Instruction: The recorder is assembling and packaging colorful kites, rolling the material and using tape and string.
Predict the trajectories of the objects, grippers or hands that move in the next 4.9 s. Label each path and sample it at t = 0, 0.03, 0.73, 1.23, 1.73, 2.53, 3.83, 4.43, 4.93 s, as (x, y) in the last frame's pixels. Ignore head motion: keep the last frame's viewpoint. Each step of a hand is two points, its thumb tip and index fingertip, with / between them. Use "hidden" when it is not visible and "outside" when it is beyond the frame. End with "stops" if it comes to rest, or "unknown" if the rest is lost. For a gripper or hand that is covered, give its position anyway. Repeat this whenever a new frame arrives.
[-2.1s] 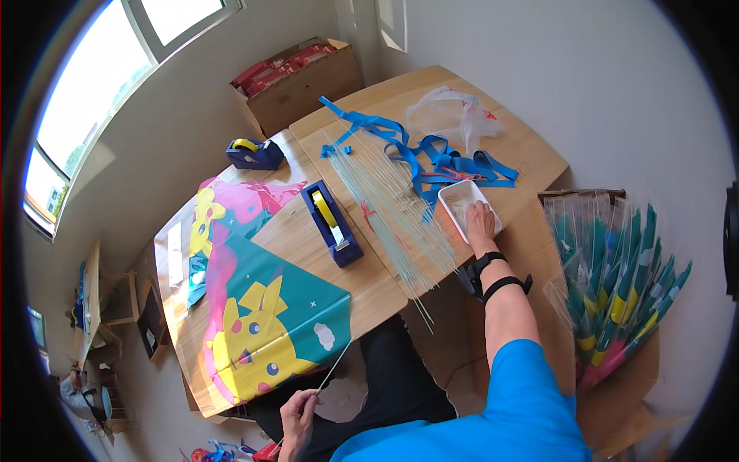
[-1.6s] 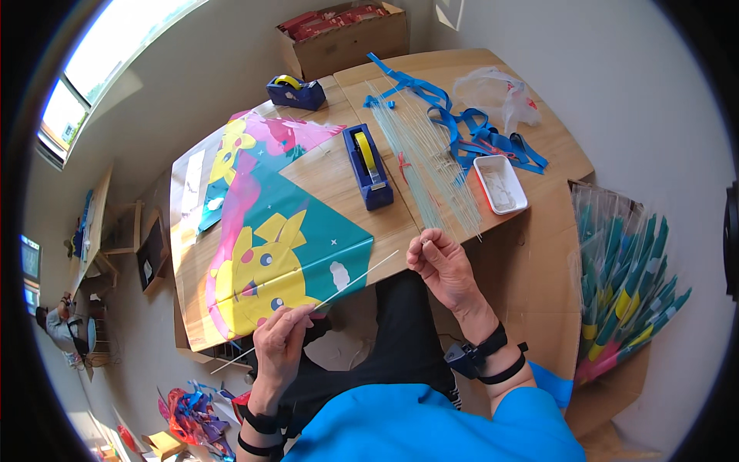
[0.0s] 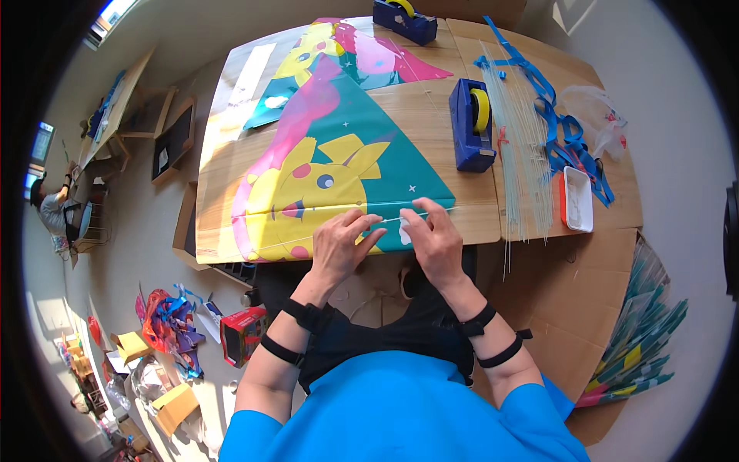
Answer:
thin white kite rod: (352, 225) (351, 223) (334, 205) (342, 206) (344, 206) (347, 203) (335, 206) (338, 206) (342, 204)
left hand: (375, 233)/(379, 220) (377, 229)/(379, 217) (353, 210)/(350, 205) (351, 213)/(349, 205) (359, 210)/(357, 204) stops
right hand: (408, 226)/(410, 214) (409, 222)/(408, 211) (429, 202)/(429, 198) (396, 208)/(397, 202) (399, 204)/(400, 203) (388, 204)/(388, 201) stops

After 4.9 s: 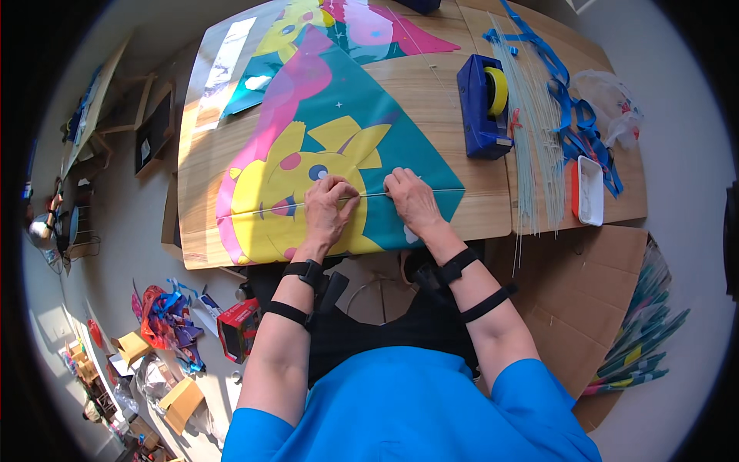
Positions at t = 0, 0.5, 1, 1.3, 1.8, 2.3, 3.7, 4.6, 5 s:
thin white kite rod: hidden hidden hidden hidden hidden hidden hidden (516, 185) (496, 257)
left hand: (357, 201)/(353, 194) (360, 199)/(356, 194) (355, 201)/(352, 195) (356, 202)/(352, 194) (355, 204)/(351, 194) (356, 204)/(347, 184) (365, 302)/(368, 287) (414, 288)/(416, 275) (458, 304)/(461, 293)
right hand: (393, 191)/(393, 189) (394, 191)/(395, 188) (390, 190)/(390, 189) (391, 191)/(391, 188) (389, 189)/(389, 189) (389, 194)/(389, 190) (541, 218)/(541, 219) (500, 245)/(498, 239) (477, 319)/(472, 315)

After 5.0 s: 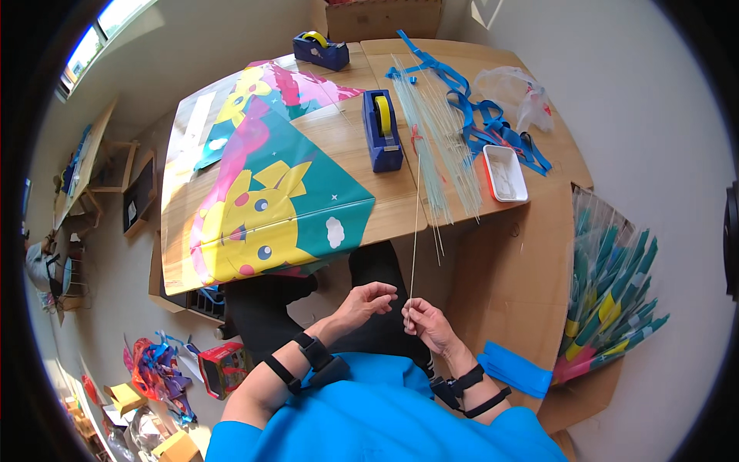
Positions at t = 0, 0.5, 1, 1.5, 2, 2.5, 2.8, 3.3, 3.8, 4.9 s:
thin white kite rod: hidden hidden hidden hidden (439, 183) (430, 276) (405, 250) (404, 237) (407, 237) (414, 248)
long strip of clear tape: hidden hidden hidden hidden hidden hidden hidden hidden (394, 151) (428, 240)
left hand: (389, 297)/(395, 290) (366, 299)/(370, 292) (339, 299)/(342, 294) (344, 299)/(347, 293) (366, 296)/(370, 289) (404, 308)/(406, 300) (414, 305)/(416, 301) (411, 297)/(414, 295) (419, 298)/(423, 296) (426, 289)/(428, 288)
right hand: (411, 309)/(406, 306) (460, 223)/(460, 223) (427, 228)/(439, 228) (444, 224)/(448, 227) (450, 236)/(450, 236) (427, 342)/(426, 341) (415, 338)/(413, 338) (428, 306)/(425, 307) (399, 144)/(403, 148) (442, 288)/(442, 288)

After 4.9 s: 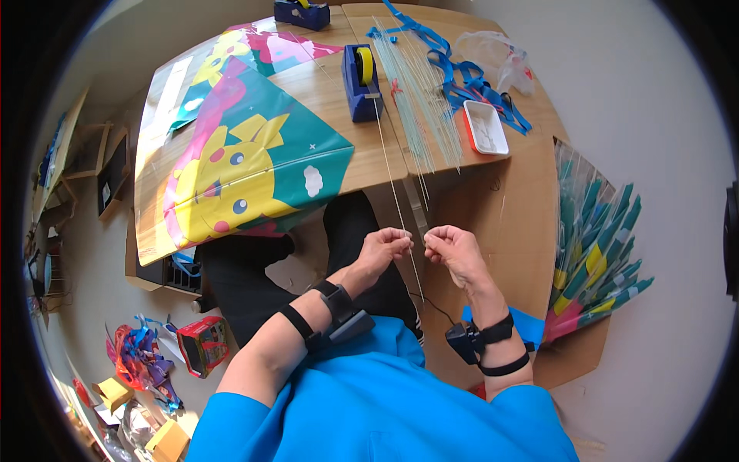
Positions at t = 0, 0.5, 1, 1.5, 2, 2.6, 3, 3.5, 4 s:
thin white kite rod: (395, 196) (396, 200) (334, 203) (311, 121) (299, 67) stops
long strip of clear tape: (410, 185) (407, 210) (414, 216) (402, 213) (396, 216) (397, 215) (397, 215) (347, 206) (250, 249)
left hand: (408, 237)/(410, 238) (408, 235)/(410, 235) (349, 240)/(352, 239) (370, 113)/(362, 122) (376, 114)/(377, 121) (379, 112)/(367, 121) (376, 111)/(372, 118) (235, 126)/(236, 121) (145, 268)/(142, 260)
right hand: (425, 233)/(425, 234) (432, 304)/(433, 303) (440, 306)/(439, 306) (423, 321)/(424, 318) (419, 327)/(419, 324) (421, 324)/(421, 320) (418, 325)/(418, 322) (445, 282)/(445, 279) (410, 232)/(411, 222)

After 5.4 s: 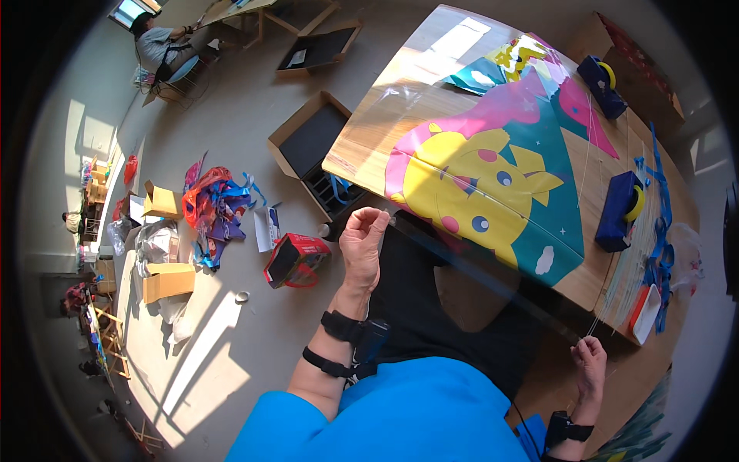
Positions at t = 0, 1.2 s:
right hand: (580, 340)/(582, 340) (586, 324)/(586, 325)

